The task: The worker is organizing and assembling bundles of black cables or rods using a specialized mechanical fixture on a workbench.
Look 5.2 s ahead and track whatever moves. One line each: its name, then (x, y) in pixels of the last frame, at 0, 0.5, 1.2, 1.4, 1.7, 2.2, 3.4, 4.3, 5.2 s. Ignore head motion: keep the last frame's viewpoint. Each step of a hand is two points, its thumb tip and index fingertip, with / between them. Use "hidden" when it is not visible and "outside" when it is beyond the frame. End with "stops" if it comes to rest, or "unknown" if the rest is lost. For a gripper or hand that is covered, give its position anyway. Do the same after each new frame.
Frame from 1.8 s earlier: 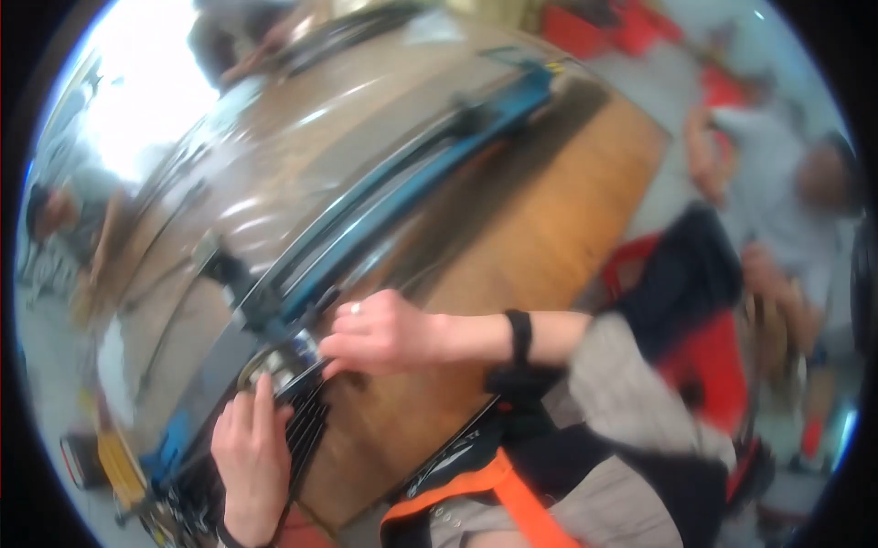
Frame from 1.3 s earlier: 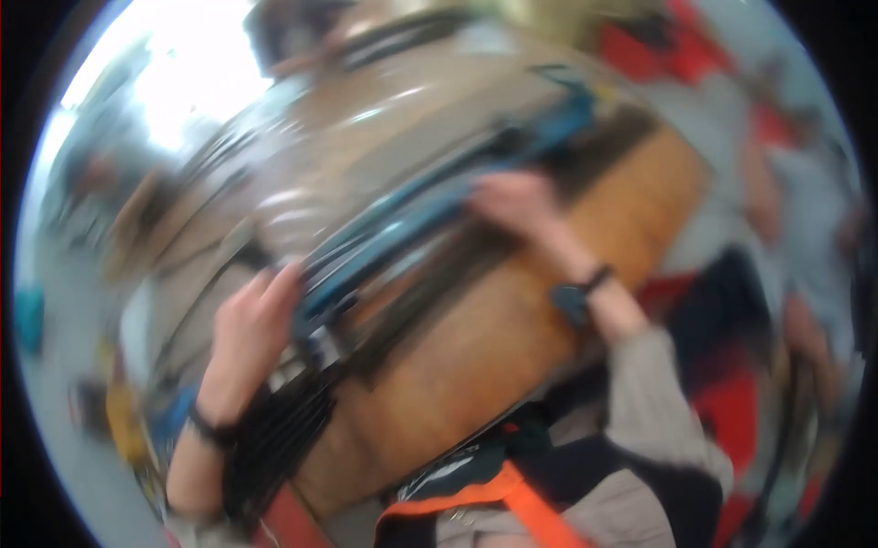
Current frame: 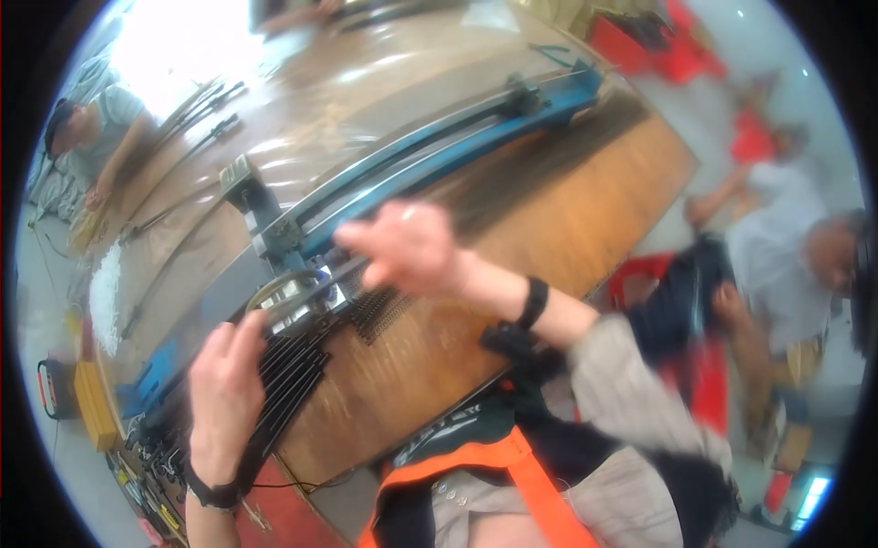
black umbrella shaft: (236, 349) (112, 383) (142, 413) (168, 399) (172, 366) (182, 370) (151, 330) (184, 317) (203, 304)
long thin coil spring: (359, 260) (273, 148) (342, 156) (357, 159) (377, 162) (374, 162) (386, 160) (390, 158) hidden
left hand: (233, 353)/(237, 326) (114, 390)/(103, 369) (144, 419)/(136, 404) (165, 397)/(158, 382) (197, 341)/(192, 327) (203, 334)/(196, 323) (206, 282)/(202, 280) (239, 260)/(238, 266) (234, 266)/(232, 270)
right hand: (374, 236)/(361, 214) (261, 215)/(257, 210) (286, 205)/(289, 204) (417, 131)/(416, 136) (462, 114)/(462, 118) (466, 114)/(468, 112) (476, 110)/(475, 107) (480, 112)/(476, 104) (384, 252)/(367, 238)

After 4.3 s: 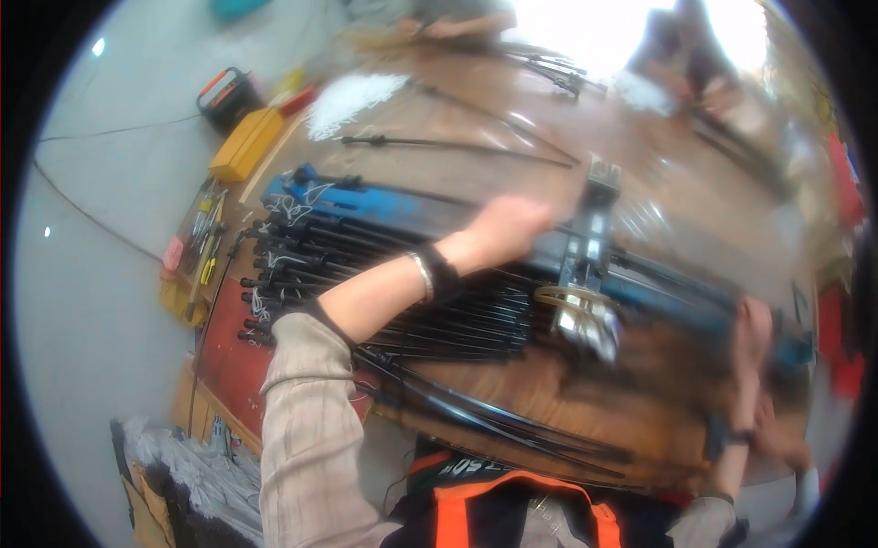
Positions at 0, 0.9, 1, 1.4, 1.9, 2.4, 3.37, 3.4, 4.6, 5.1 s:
black umbrella shaft: (446, 200) (479, 214) (469, 214) (446, 160) (473, 190) hidden hidden hidden hidden hidden
black umbrella shaft: hidden hidden hidden hidden hidden (426, 325) (430, 343) (432, 343) (506, 353) (625, 258)
left hand: (543, 224)/(535, 226) (534, 223)/(528, 222) (533, 219)/(527, 218) (468, 176)/(472, 171) (447, 294)/(453, 286) (470, 334)/(479, 324) (472, 350)/(484, 338) (473, 352)/(486, 340) (536, 363)/(560, 355) (622, 270)/(662, 268)
right hand: (743, 308)/(746, 301) (631, 335)/(634, 317) (628, 328)/(633, 312) (577, 425)/(600, 419) (535, 430)/(552, 431) (517, 441)/(535, 444) (558, 374)/(572, 367) (556, 379)/(568, 372) (607, 385)/(625, 368) (693, 328)/(702, 318)

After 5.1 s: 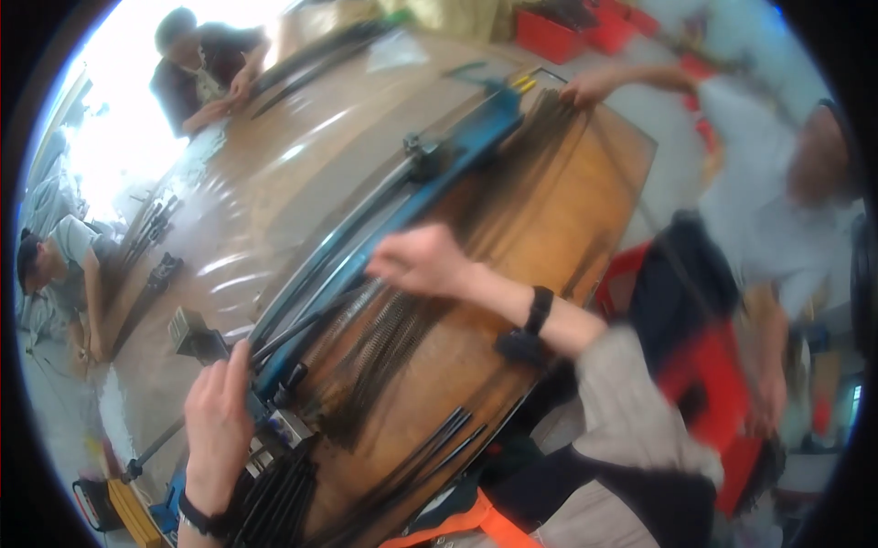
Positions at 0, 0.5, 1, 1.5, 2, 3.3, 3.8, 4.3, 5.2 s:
black umbrella shaft: (226, 377) (237, 382) (206, 412) (134, 460) (183, 502) (205, 416) (206, 416) (205, 421) (146, 343)
long thin coil spring: (391, 271) (386, 250) (317, 345) (283, 278) (149, 329) (322, 250) (321, 252) hidden hidden
left hand: (238, 383)/(244, 342) (261, 380)/(266, 353) (218, 434)/(216, 407) (136, 481)/(128, 469) (170, 526)/(161, 518) (220, 384)/(219, 391) (219, 386)/(216, 394) (215, 387)/(216, 393) (206, 448)/(203, 438)
right hand: (373, 271)/(367, 255) (385, 255)/(378, 235) (318, 363)/(296, 325) (310, 312)/(302, 299) (194, 385)/(195, 382) (387, 183)/(389, 180) (389, 189)/(381, 182) (356, 337)/(338, 327) (435, 444)/(408, 435)

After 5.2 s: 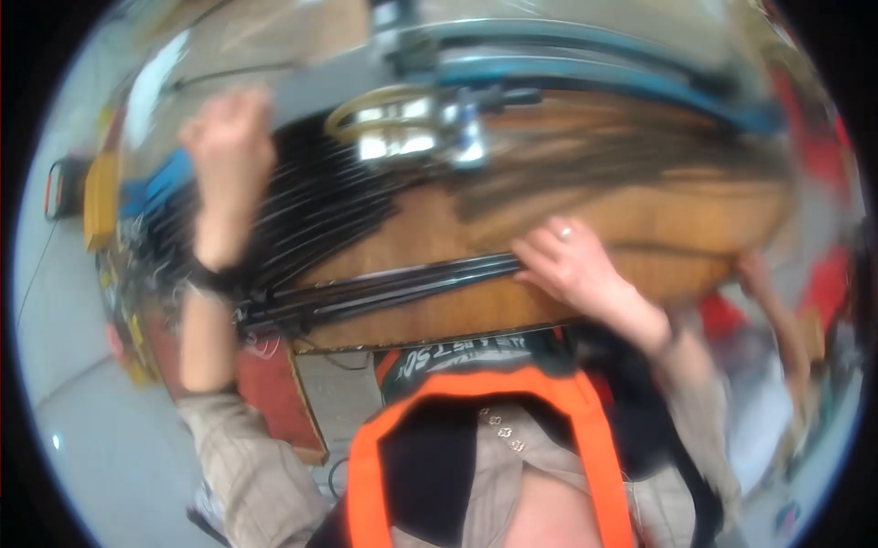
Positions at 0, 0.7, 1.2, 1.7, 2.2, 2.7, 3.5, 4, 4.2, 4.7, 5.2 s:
black umbrella shaft: (377, 281) (355, 240) (174, 159) (173, 192) (188, 184) (263, 110) (264, 106) (251, 119) (251, 121) (234, 70) (244, 24)
black umbrella shaft: hidden hidden hidden hidden hidden hidden hidden hidden hidden (402, 276) (352, 276)
long thin coil spring: hidden (606, 216) (651, 101) outside outside (564, 42) (567, 43) hidden hidden hidden hidden
left hand: (265, 114)/(273, 99) (437, 249)/(469, 211) (176, 137)/(185, 80) (135, 213)/(128, 179) (156, 186)/(150, 161) (329, 62)/(316, 64) (354, 54)/(336, 67) (337, 57)/(326, 66) (335, 61)/(324, 70) (271, 54)/(272, 37) (485, 261)/(504, 223)
right hand: (530, 282)/(520, 253) (583, 220)/(605, 198) (638, 137)/(642, 122) (364, 9)/(360, 6) (404, 19)/(396, 22) (683, 62)/(683, 61) (681, 70)/(677, 57) (567, 118)/(566, 94) (535, 122)/(533, 95) (554, 265)/(562, 237) (578, 233)/(588, 214)

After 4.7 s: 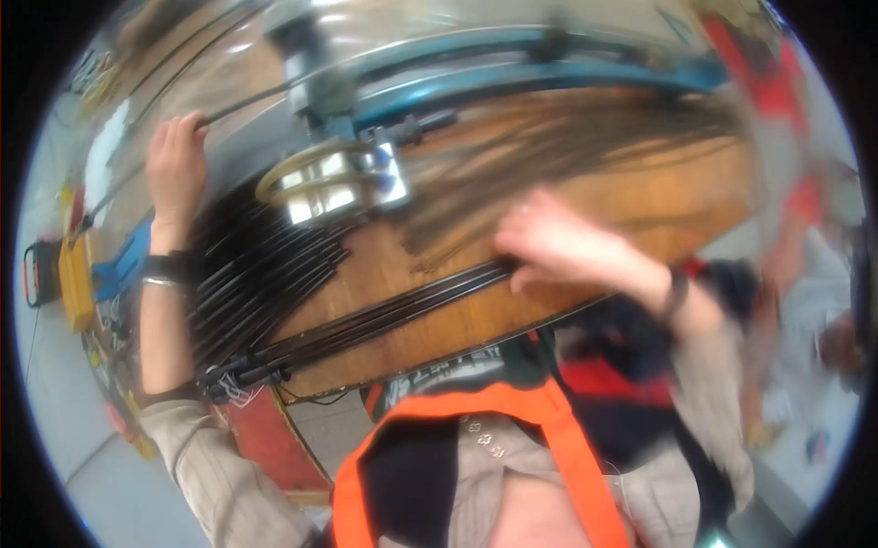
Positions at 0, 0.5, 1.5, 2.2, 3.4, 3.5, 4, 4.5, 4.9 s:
black umbrella shaft: (185, 133) (185, 84) stops
black umbrella shaft: (370, 312) (333, 312) (110, 276) (153, 251) (197, 179) (202, 178) (207, 174) (182, 139) (188, 106)
black umbrella shaft: hidden hidden hidden hidden hidden hidden hidden (367, 312) (323, 321)
long thin coil spring: hidden hidden outside (441, 22) (466, 51) hidden hidden hidden hidden
left hand: (213, 122)/(211, 106) (445, 284)/(454, 247) (92, 295)/(83, 277) (144, 248)/(136, 232) (286, 113)/(275, 122) (278, 115)/(269, 126) (271, 120)/(263, 129) (213, 127)/(211, 115) (438, 298)/(440, 273)
right hand: (512, 275)/(515, 247) (530, 240)/(536, 220) (290, 72)/(294, 65) (498, 36)/(494, 40) (578, 56)/(574, 39) (545, 75)/(535, 51) (456, 144)/(453, 121) (512, 258)/(514, 242) (519, 250)/(503, 240)

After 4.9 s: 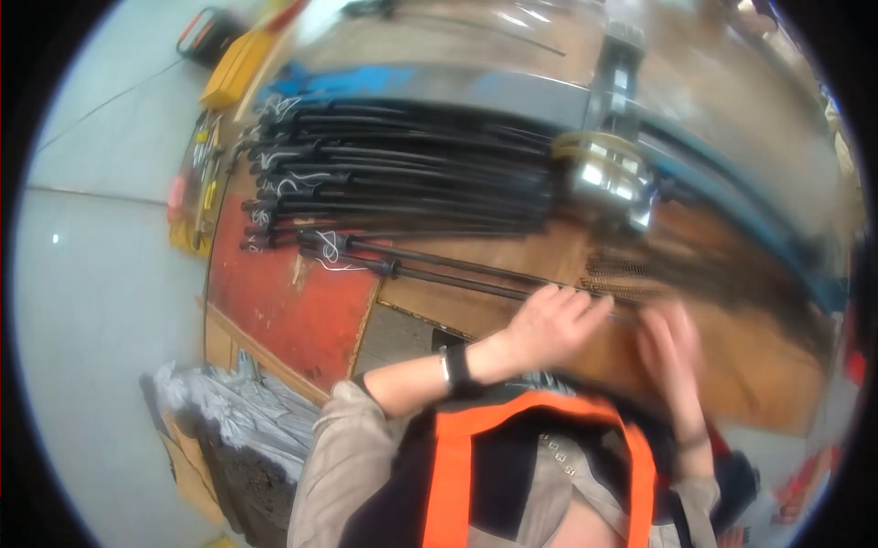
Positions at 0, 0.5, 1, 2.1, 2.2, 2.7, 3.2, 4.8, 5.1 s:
black umbrella shaft: (473, 267) (372, 37) (353, 82) (434, 37) (424, 32) (448, 63) (436, 68) hidden (494, 6)
black umbrella shaft: (453, 281) (453, 281) (453, 281) (453, 281) (453, 281) (453, 281) (453, 281) (474, 283) (399, 96)
long thin coil spring: hidden (733, 129) (644, 29) (703, 129) (697, 107) (711, 169) (714, 176) hidden hidden
long thin coil spring: hidden hidden hidden hidden hidden hidden hidden (683, 326) (721, 156)
left hand: (584, 318)/(603, 299) (396, 39)/(399, 11) (358, 87)/(362, 67) (481, 44)/(495, 32) (461, 31)/(476, 17) (557, 90)/(560, 84) (571, 91)/(562, 94) (553, 275)/(566, 264) (429, 98)/(451, 74)
right hand: (650, 328)/(649, 311) (731, 221)/(729, 210) (588, 73)/(591, 73) (750, 189)/(744, 188) (731, 174)/(727, 174) (792, 228)/(792, 228) (787, 226)/(789, 222) (647, 318)/(656, 306) (734, 259)/(737, 249)

